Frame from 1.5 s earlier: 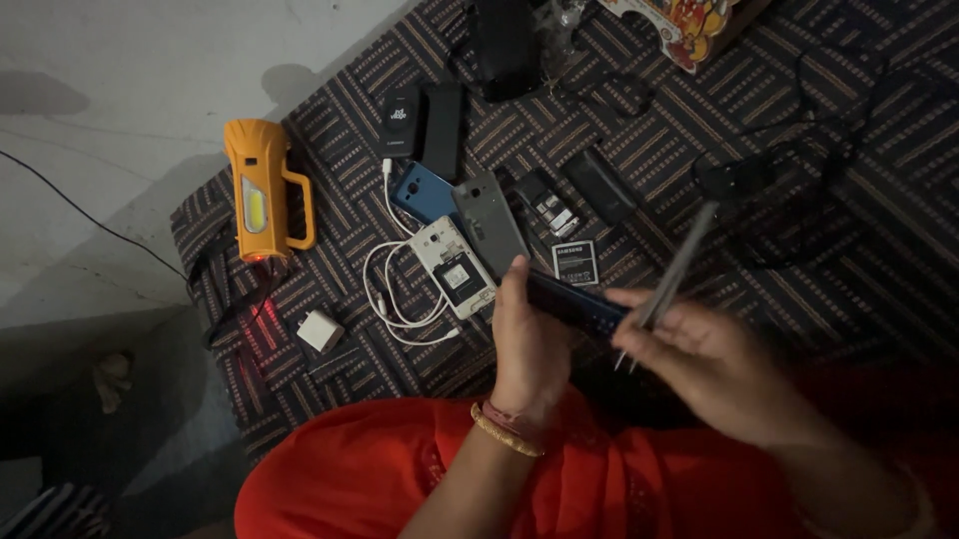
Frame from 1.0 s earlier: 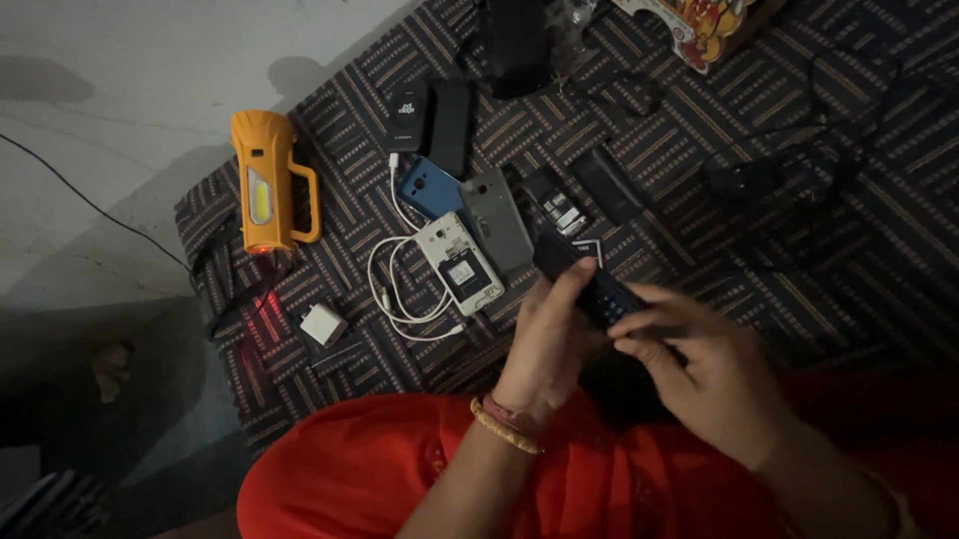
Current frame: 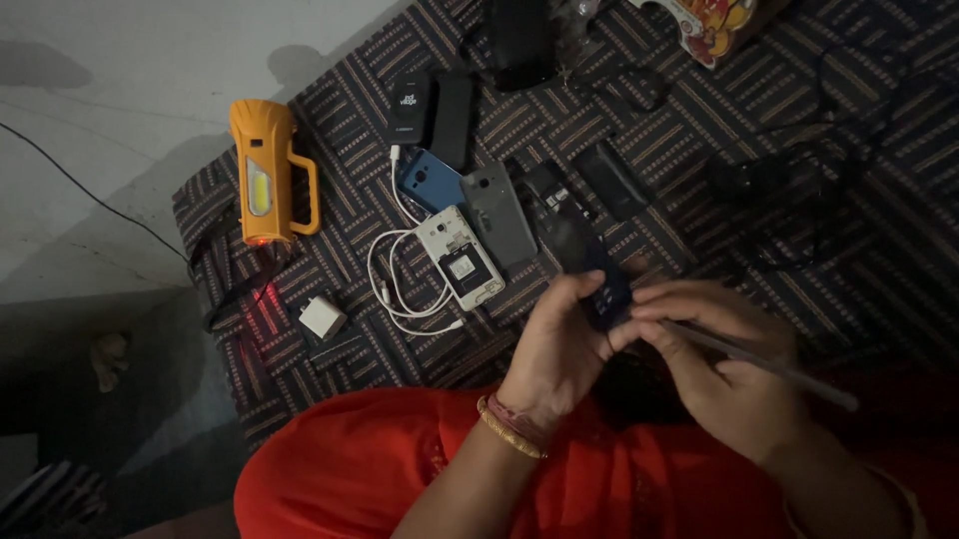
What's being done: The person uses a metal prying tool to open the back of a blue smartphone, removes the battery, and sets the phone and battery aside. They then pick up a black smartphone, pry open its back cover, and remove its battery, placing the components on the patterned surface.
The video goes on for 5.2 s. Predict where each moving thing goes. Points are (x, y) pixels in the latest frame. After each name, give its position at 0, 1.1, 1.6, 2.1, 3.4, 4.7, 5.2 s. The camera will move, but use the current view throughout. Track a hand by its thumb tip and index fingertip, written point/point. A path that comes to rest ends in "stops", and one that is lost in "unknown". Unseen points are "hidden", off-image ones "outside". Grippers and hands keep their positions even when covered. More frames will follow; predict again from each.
blue keypad phone: (586, 266) (607, 243) (594, 292) (595, 278) (599, 274) (609, 272) (625, 264)
long metal tweezers: (757, 361) (774, 287) hidden hidden (820, 320) (831, 271) (843, 273)
left hand: (590, 269)/(615, 268) (619, 279)/(632, 262) (571, 251)/(574, 217) (573, 256)/(581, 261) (559, 262)/(577, 270) (583, 262)/(571, 247) (573, 263)/(576, 244)
right hand: (647, 324)/(643, 310) (662, 296)/(649, 283) (670, 305)/(656, 326) (703, 274)/(688, 279) (698, 289)/(693, 275) (718, 263)/(704, 267) (760, 249)/(745, 245)

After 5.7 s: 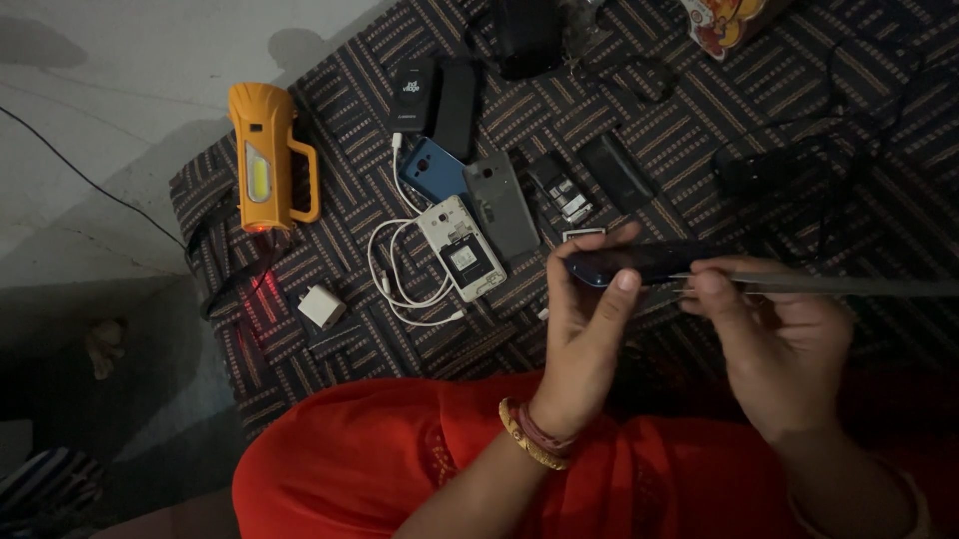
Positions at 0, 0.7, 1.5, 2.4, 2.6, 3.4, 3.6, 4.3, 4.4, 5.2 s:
blue keypad phone: (641, 264) (636, 275) (641, 280) (622, 290) (618, 292) (637, 280) (633, 294) (636, 294) (628, 284) (638, 313)
long metal tweezers: (824, 284) (819, 303) (829, 265) (705, 346) (693, 343) (749, 268) (762, 250) (746, 249) (762, 245) (806, 251)
left hand: (626, 277)/(608, 240) (633, 283)/(607, 253) (667, 300)/(632, 245) (582, 268)/(604, 260) (578, 270)/(603, 265) (659, 299)/(650, 265) (676, 314)/(671, 286) (684, 311)/(678, 294) (672, 296)/(669, 285) (655, 315)/(633, 269)
right hand: (708, 276)/(700, 268) (675, 295)/(679, 289) (703, 277)/(698, 278) (626, 326)/(630, 312) (622, 330)/(624, 318) (708, 272)/(697, 277) (696, 276)/(678, 301) (696, 283)/(679, 311) (697, 281)/(677, 294) (701, 270)/(683, 272)

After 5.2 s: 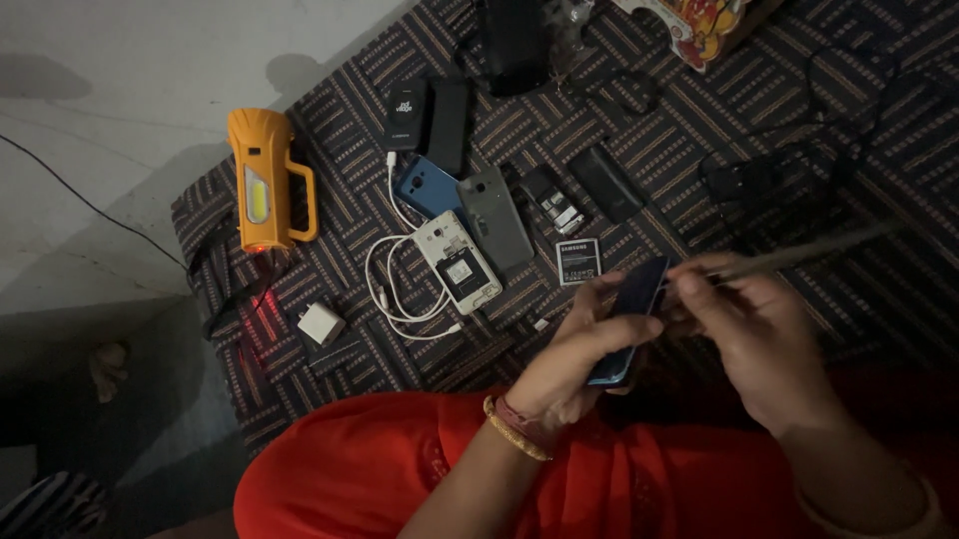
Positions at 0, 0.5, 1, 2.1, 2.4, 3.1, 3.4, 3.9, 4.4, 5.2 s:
blue keypad phone: (629, 320) (638, 316) (625, 309) (625, 279) (622, 282) (626, 291) (626, 294) (629, 292) (633, 293) (640, 302)
long metal tweezers: (788, 256) (825, 273) (814, 272) (819, 269) (811, 269) (824, 319) (825, 280) (828, 246) (839, 271) (842, 248)
dark blue phone back cover: (629, 316) (634, 313) (625, 308) (625, 271) (622, 274) (626, 282) (626, 284) (628, 280) (633, 281) (637, 287)
left hand: (644, 322)/(624, 278) (634, 321)/(655, 273) (555, 262)/(608, 256) (617, 277)/(607, 254) (636, 294)/(611, 254) (646, 290)/(644, 284) (640, 290)/(640, 278) (621, 279)/(639, 276) (624, 284)/(646, 279) (646, 307)/(618, 280)
right hand: (689, 277)/(671, 279) (715, 270)/(703, 272) (705, 266)/(696, 264) (727, 259)/(690, 268) (715, 270)/(696, 268) (704, 276)/(697, 276) (697, 280)/(691, 278) (751, 265)/(721, 274) (738, 272)/(722, 275) (756, 271)/(744, 289)

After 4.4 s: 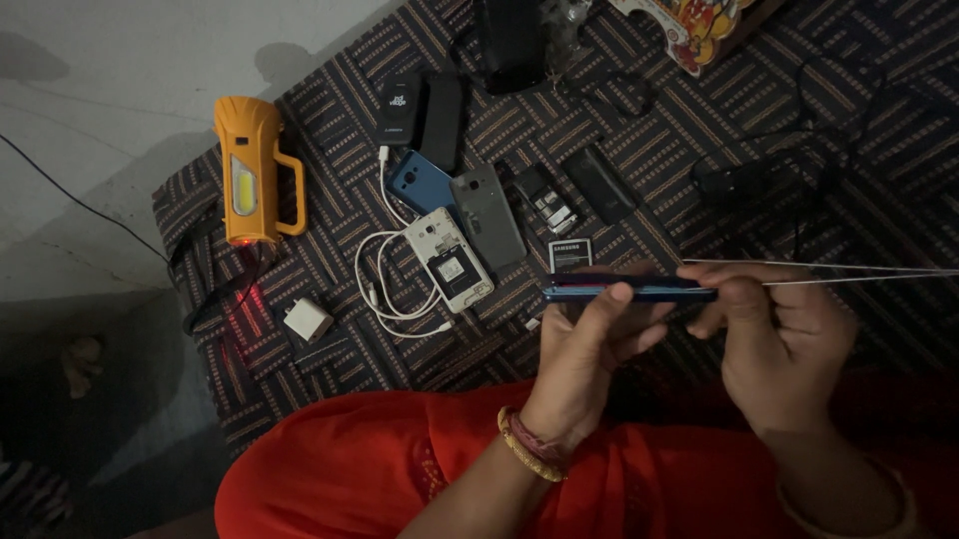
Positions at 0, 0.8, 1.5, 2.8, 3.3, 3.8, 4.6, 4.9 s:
long metal tweezers: (832, 273) (835, 250) (831, 260) (830, 227) (833, 242) (832, 239) (819, 283) (847, 248)
left hand: (621, 283)/(641, 278) (642, 306)/(614, 279) (601, 274)/(627, 261) (602, 275)/(611, 267) (605, 278)/(633, 274) (588, 274)/(632, 272) (592, 282)/(646, 278) (608, 288)/(626, 264)
right hand: (733, 272)/(717, 276) (750, 272)/(738, 290) (756, 268)/(731, 273) (720, 272)/(705, 282) (737, 264)/(723, 277) (761, 272)/(727, 290) (749, 293)/(724, 294) (834, 246)/(779, 251)

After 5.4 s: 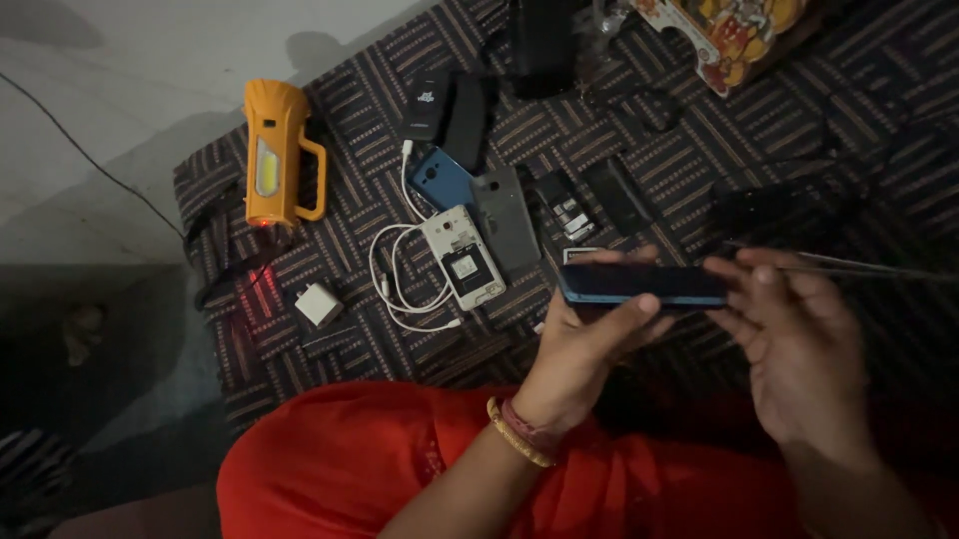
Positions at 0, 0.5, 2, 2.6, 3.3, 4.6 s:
blue keypad phone: (644, 290) (623, 292) (609, 284) (694, 316) (650, 306) (600, 309)
long metal tweezers: (847, 266) (789, 262) (774, 246) (784, 232) (846, 295) (736, 362)
dark blue phone back cover: (644, 279) (628, 291) (656, 254) stops
left hand: (643, 301)/(624, 261) (637, 302)/(613, 258) (523, 268)/(577, 248) (617, 302)/(679, 294) (597, 279)/(646, 275) (553, 264)/(614, 272)
right hand: (764, 265)/(745, 257) (673, 298)/(683, 264) (749, 260)/(732, 314) (775, 264)/(759, 302) (826, 279)/(738, 274) (663, 359)/(654, 343)

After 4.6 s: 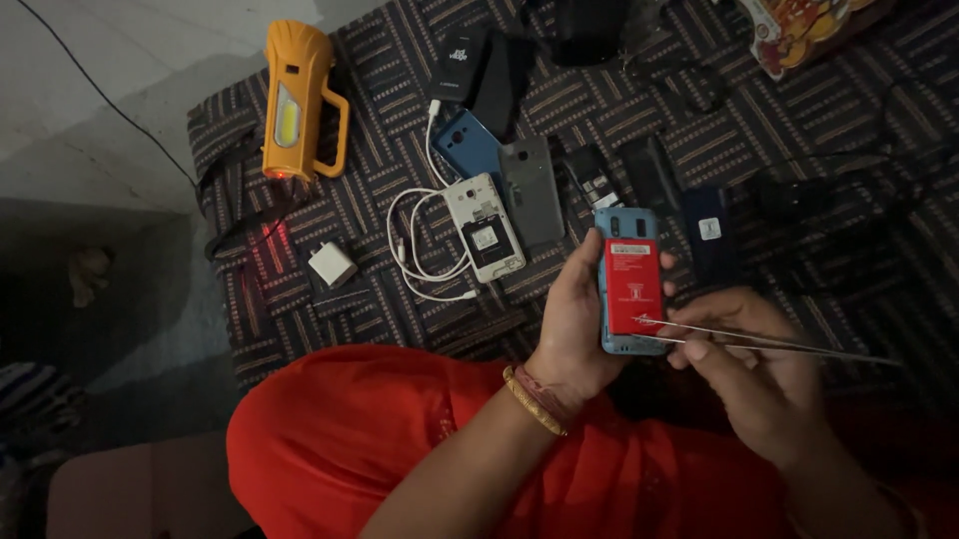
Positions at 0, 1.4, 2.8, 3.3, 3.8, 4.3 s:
blue keypad phone: (631, 281) (672, 312) (689, 318) (687, 318) (679, 324) (679, 328)
long metal tweezers: (772, 344) (823, 318) (848, 285) (848, 288) (855, 291) (858, 293)
left hand: (586, 232)/(649, 244) (646, 255)/(697, 276) (672, 274)/(719, 286) (665, 268)/(704, 299) (642, 259)/(710, 292) (644, 264)/(705, 296)
right hand: (693, 336)/(684, 320) (754, 304)/(746, 287) (758, 284)/(739, 286) (763, 286)/(742, 286) (787, 280)/(766, 282) (770, 284)/(753, 285)

